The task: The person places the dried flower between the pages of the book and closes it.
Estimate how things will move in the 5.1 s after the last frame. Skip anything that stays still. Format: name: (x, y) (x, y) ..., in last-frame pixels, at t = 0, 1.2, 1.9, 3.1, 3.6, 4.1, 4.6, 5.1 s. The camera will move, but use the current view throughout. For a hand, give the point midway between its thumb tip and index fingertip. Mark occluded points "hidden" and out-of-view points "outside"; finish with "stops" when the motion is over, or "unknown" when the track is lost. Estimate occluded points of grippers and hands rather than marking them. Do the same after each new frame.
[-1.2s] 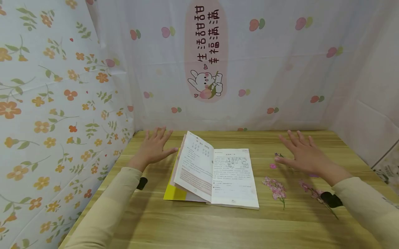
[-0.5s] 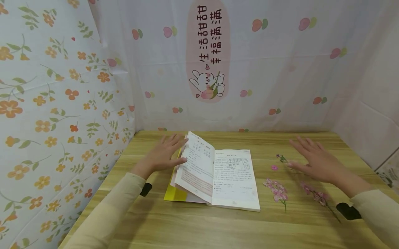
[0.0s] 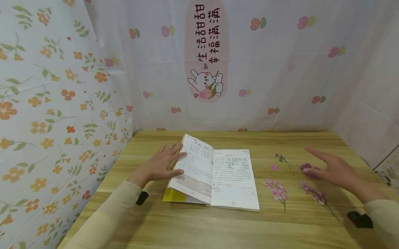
large purple pressed flower: (309, 169) (309, 169) (311, 170) (313, 170) (317, 165) (298, 162) (278, 160) (248, 162)
left hand: (187, 163) (185, 178) (185, 179) unknown
right hand: (309, 159) (322, 169) (320, 170) (322, 170) (327, 163) unknown

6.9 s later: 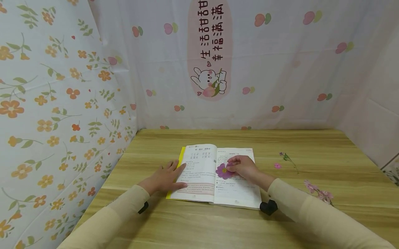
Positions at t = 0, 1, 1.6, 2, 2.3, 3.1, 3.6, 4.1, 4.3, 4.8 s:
right hand: (230, 166) (247, 152) (247, 151) (247, 151) (247, 148) (258, 148) (231, 171) (212, 186) (208, 190) (206, 194)

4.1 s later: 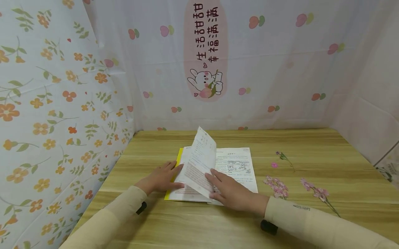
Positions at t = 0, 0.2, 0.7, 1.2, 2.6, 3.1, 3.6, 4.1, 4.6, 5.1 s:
left hand: (185, 176) (181, 177) (176, 169) (184, 169) (185, 172) stops
right hand: (210, 186) (206, 190) (204, 194) (203, 195) (228, 183) (266, 161) (303, 162) (323, 181) (324, 191) (323, 190)

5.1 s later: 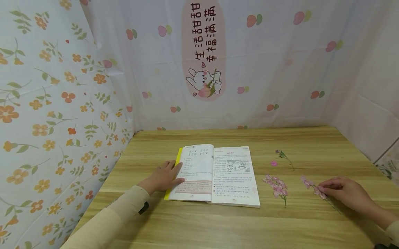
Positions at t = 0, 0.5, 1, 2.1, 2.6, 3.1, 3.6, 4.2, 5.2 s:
slender pink dried flower sprig: (319, 191) (317, 190) (316, 185) (283, 167) (255, 164) (234, 164) (225, 166) stops
right hand: (322, 189) (322, 187) (323, 181) (290, 165) (261, 162) (241, 162) (230, 165) (226, 166) (235, 159)

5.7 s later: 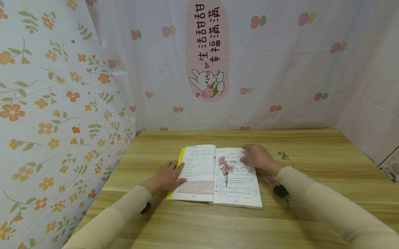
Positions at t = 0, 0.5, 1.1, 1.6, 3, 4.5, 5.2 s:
slender pink dried flower sprig: (225, 168) (225, 168) (225, 168) (225, 168) (217, 166) hidden hidden
right hand: (244, 153) (245, 152) (245, 152) (243, 148) (229, 158) (206, 190) (205, 192)

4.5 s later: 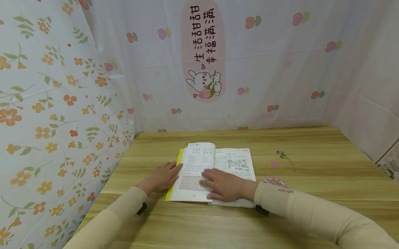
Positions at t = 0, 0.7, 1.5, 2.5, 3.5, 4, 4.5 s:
right hand: (205, 191) (204, 193) (203, 192) (243, 164) (292, 153) (287, 156) (287, 158)

